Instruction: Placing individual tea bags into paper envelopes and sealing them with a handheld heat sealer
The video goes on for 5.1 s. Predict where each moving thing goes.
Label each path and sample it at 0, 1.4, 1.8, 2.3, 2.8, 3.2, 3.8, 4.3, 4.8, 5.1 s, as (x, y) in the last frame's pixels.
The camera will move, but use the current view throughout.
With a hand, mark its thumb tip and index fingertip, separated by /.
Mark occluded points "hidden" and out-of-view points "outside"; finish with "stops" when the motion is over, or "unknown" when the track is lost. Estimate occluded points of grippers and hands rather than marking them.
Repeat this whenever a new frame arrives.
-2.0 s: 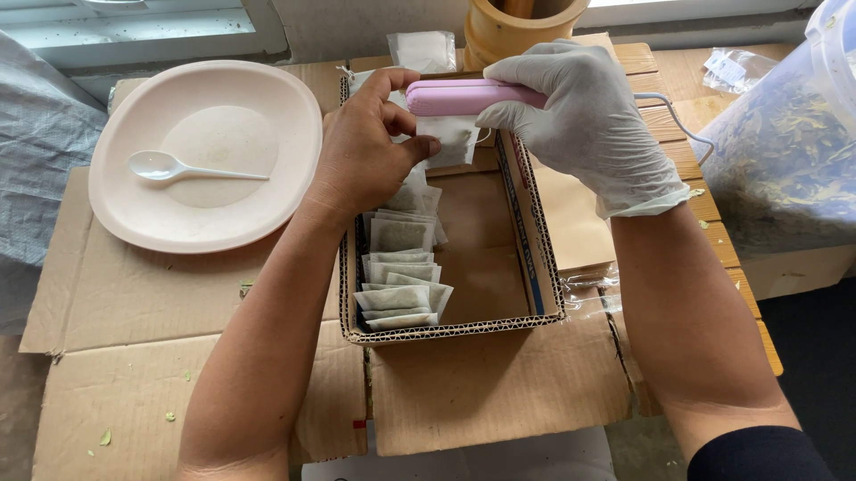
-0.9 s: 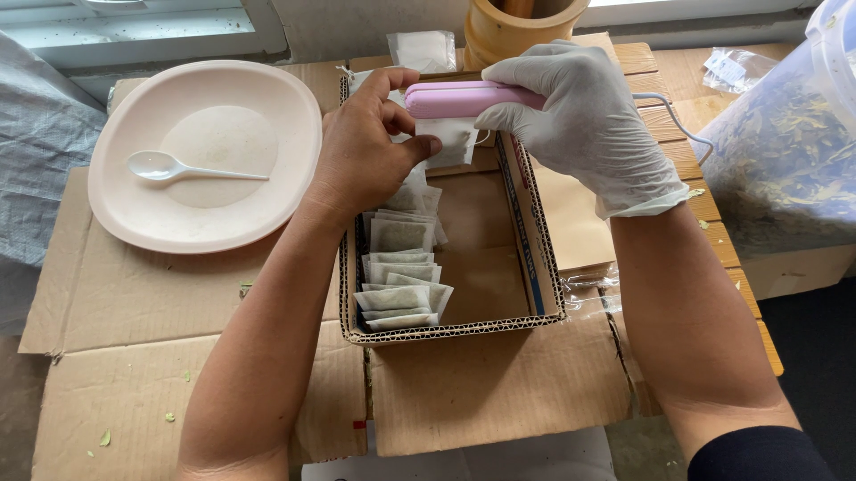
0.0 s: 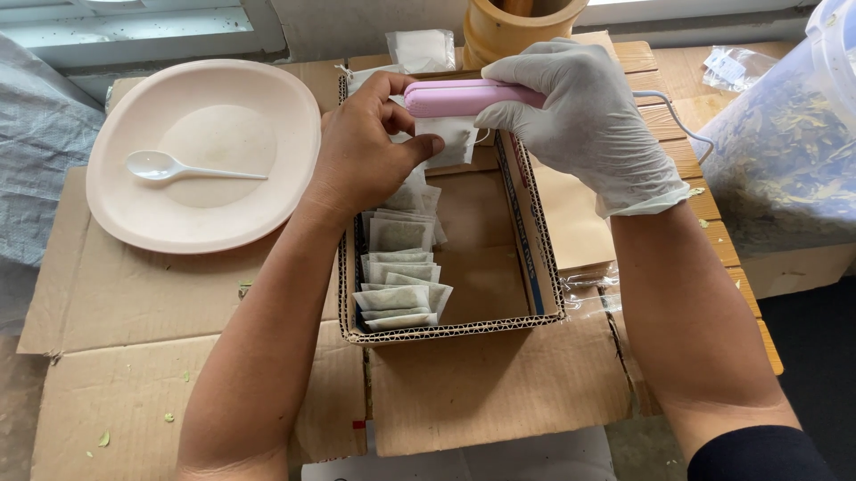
pink handheld heat sealer: (502, 95) (502, 96) (501, 95) (502, 95) (502, 96) (500, 96) (502, 95) (575, 66) (607, 135) (592, 151)
left hand: (441, 143)/(418, 96) (441, 142)/(421, 135) (442, 142)/(422, 134) (439, 141)/(420, 136) (439, 143)/(420, 135) (441, 141)/(421, 135) (440, 141)/(420, 134) (445, 140)/(423, 135) (453, 150)/(430, 142) (452, 152)/(427, 150)
right hand: (477, 111)/(482, 91) (479, 114)/(482, 86) (480, 114)/(482, 88) (478, 114)/(482, 85) (476, 114)/(481, 85) (480, 116)/(483, 91) (477, 114)/(483, 91) (549, 104)/(571, 77) (597, 133)/(600, 137) (567, 148)/(581, 139)

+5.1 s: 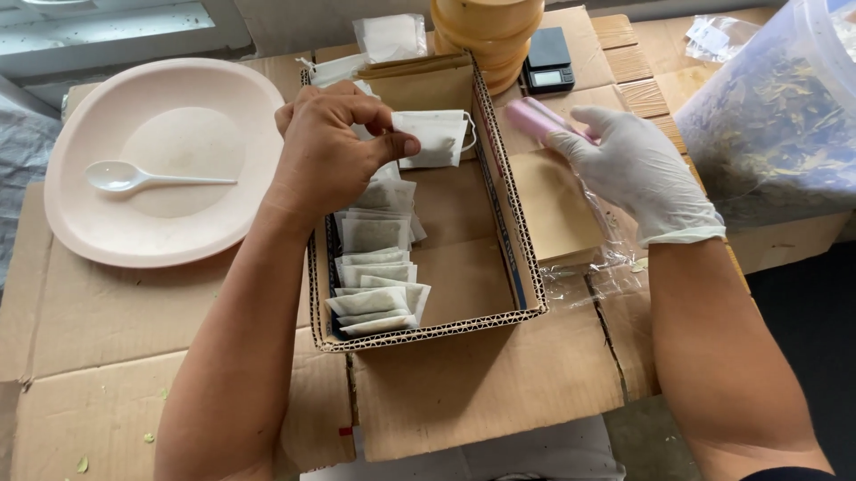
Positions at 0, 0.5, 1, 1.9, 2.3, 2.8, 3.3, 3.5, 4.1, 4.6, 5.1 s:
pink handheld heat sealer: (568, 135) (576, 140) (589, 140) stops
white filled tea bag: (429, 139) (446, 131) (469, 156) (469, 160) (469, 161) (471, 164) (470, 162) (470, 155) (463, 153) (468, 147) (437, 123)
brown paper envelope: (554, 203) (554, 203) (554, 203) (554, 203) (554, 203) (554, 203) (554, 203) (564, 211) (589, 121) (459, 71) (414, 108)
left hand: (422, 145)/(395, 145) (433, 140)/(405, 150) (446, 151)/(443, 140) (450, 156)/(449, 153) (452, 156)/(450, 151) (455, 154)/(446, 163) (454, 151)/(452, 151) (449, 149)/(447, 146) (444, 149)/(438, 146) (449, 138)/(442, 126) (416, 112)/(390, 127)
right hand: (542, 134)/(558, 123) (535, 145)/(545, 126) (520, 161)/(514, 127) (513, 206)/(503, 172) (520, 184)/(506, 161) (508, 178)/(500, 164) (512, 164)/(507, 158) (526, 171)/(527, 165) (591, 30)/(577, 66) (444, 23)/outside (443, 41)/(428, 13)

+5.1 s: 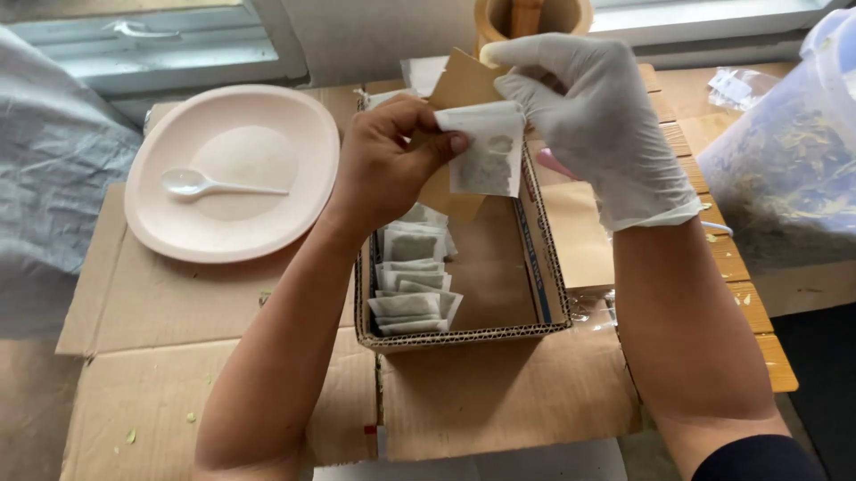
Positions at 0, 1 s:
brown paper envelope: (468, 134) (451, 152)
right hand: (497, 80)/(485, 57) (470, 127)/(483, 94)

